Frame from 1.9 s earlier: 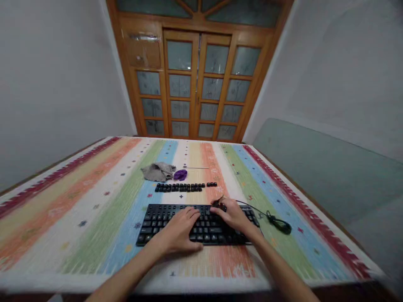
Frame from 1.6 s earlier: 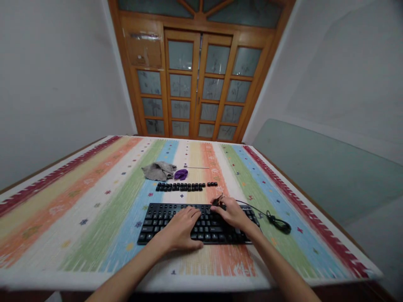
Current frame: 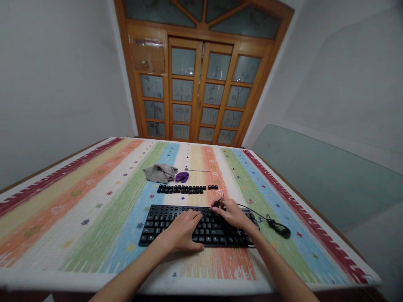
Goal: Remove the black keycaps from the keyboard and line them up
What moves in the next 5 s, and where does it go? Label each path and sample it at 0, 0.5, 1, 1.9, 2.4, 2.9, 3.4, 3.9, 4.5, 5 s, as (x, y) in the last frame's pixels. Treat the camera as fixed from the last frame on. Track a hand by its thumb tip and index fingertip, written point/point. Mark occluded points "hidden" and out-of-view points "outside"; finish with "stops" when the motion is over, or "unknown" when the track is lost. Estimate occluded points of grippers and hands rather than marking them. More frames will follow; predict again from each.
wire keycap puller with black handle: (218, 204) (219, 201) (222, 199) (225, 200) (227, 201) (224, 201) stops
left hand: (202, 249)/(204, 222) (201, 250)/(204, 221) (207, 225)/(207, 211) (216, 215)/(212, 200) (216, 213)/(213, 205) (212, 208)/(210, 208) (205, 203)/(211, 202) (215, 205)/(208, 200) (219, 212)/(210, 206) (211, 206)/(212, 203)
right hand: (212, 208)/(211, 209) (212, 205)/(212, 207) (217, 203)/(214, 205) (219, 205)/(216, 204) (222, 204)/(218, 202) (219, 203)/(215, 202) (217, 202)/(214, 199) (219, 202)/(216, 197) (217, 206)/(214, 203) (217, 205)/(214, 202)

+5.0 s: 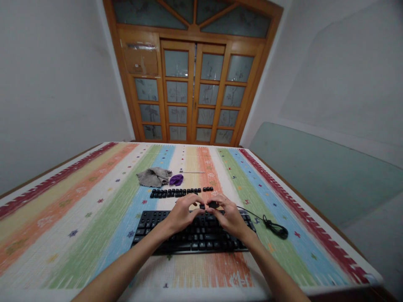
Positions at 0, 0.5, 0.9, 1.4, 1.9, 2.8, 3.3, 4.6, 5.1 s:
wire keycap puller with black handle: (213, 204) (218, 199) (223, 198) (224, 199) (225, 200) (223, 200) (225, 202) (218, 214) (219, 213)
small black keycap: (202, 206) (197, 196) stops
left hand: (203, 210)/(205, 207) (198, 199)/(203, 198) (201, 195)/(202, 194) (202, 198)/(201, 195) (203, 202)/(200, 197) (199, 196)/(200, 195) (199, 197)/(201, 196) (208, 220)/(205, 222) (208, 219)/(205, 219)
right hand: (209, 208)/(206, 205) (213, 202)/(212, 201) (218, 201)/(217, 199) (219, 201)/(219, 200) (220, 202)/(219, 200) (219, 203)/(218, 202) (220, 205)/(219, 203) (215, 220)/(214, 220) (214, 220)/(215, 220)

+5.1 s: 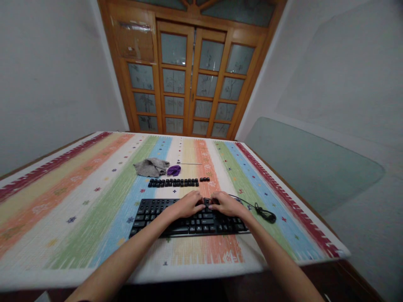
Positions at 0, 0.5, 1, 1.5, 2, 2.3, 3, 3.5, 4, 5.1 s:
wire keycap puller with black handle: (215, 201) (213, 200) (213, 200) (213, 199) (213, 199) (214, 198) (206, 182) (207, 183) (207, 181) (152, 191)
wide black keycap: (207, 203) (207, 202) (207, 201) (207, 201) (206, 202) (206, 201) (203, 183) (203, 184) (202, 184) (198, 185)
left hand: (204, 207)/(202, 207) (204, 207)/(201, 207) (203, 207)/(200, 206) (204, 207)/(201, 206) (204, 207)/(201, 206) (204, 207)/(201, 207) (193, 187)/(192, 185) (142, 186)/(149, 185) (135, 195)/(141, 194) (135, 212)/(142, 210)
right hand: (210, 207)/(211, 207) (210, 207)/(212, 206) (211, 207)/(211, 206) (210, 208)/(212, 206) (210, 207)/(212, 206) (211, 207)/(212, 205) (206, 187)/(202, 185) (206, 187)/(204, 186) (205, 186)/(204, 185) (143, 195)/(146, 200)

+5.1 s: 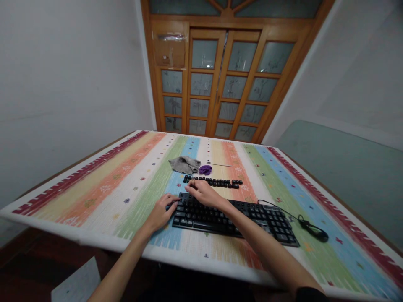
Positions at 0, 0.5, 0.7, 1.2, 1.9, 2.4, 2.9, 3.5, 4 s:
wire keycap puller with black handle: (193, 185) (188, 185) (186, 193) (185, 180) (182, 200) stops
right hand: (186, 188)/(187, 193) (184, 187)/(185, 194) (183, 197)/(185, 200) (186, 185)/(180, 190) (180, 206)/(183, 205) (181, 208)/(184, 203) (180, 208)/(183, 202) (180, 208)/(183, 202) (183, 207)/(184, 203)

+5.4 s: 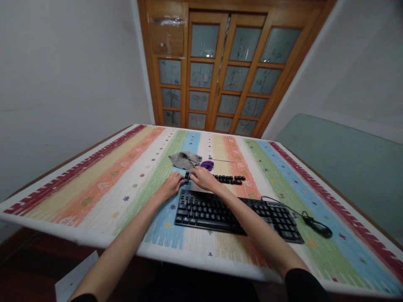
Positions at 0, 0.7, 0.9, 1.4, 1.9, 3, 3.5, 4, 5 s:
wire keycap puller with black handle: (192, 172) (197, 170) (199, 171) (200, 179) (199, 187) (194, 186) (194, 183) (199, 179) (202, 185)
small black keycap: hidden hidden hidden hidden hidden (188, 199) (189, 195) (191, 193) (191, 186)
left hand: (183, 182)/(185, 182) (184, 181)/(186, 183) (184, 182)/(185, 182) (182, 181)/(184, 181) (187, 203)/(191, 198) (185, 203)/(189, 202) (187, 202)/(189, 202) (190, 197)/(189, 195) (191, 189)/(194, 181)
right hand: (190, 175)/(190, 177) (194, 169)/(197, 179) (195, 171)/(197, 180) (191, 184)/(194, 189) (187, 193)/(193, 199) (188, 194)/(189, 195) (185, 187)/(190, 193) (192, 188)/(192, 188) (199, 189)/(194, 186)

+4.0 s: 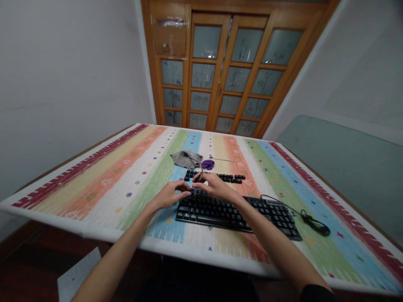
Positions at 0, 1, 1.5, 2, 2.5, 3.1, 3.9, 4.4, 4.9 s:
wire keycap puller with black handle: (200, 176) (203, 182) (210, 179) (213, 179) (213, 179) (212, 182) (208, 186) (202, 187) (198, 190)
small black keycap: (191, 190) (192, 182) (189, 175) (192, 178) stops
left hand: (191, 194)/(190, 192) (192, 186)/(195, 178) (189, 178)/(192, 175) (192, 180)/(194, 180) (192, 180)/(193, 181) (191, 180)/(192, 180) (190, 179)/(192, 178) (192, 200)/(198, 193) (192, 201)/(194, 201)
right hand: (193, 185)/(193, 185) (199, 186)/(195, 183) (207, 183)/(203, 181) (210, 183)/(206, 181) (209, 184)/(205, 182) (207, 185)/(204, 184) (202, 191)/(201, 191) (195, 194)/(196, 194) (192, 197)/(193, 196)

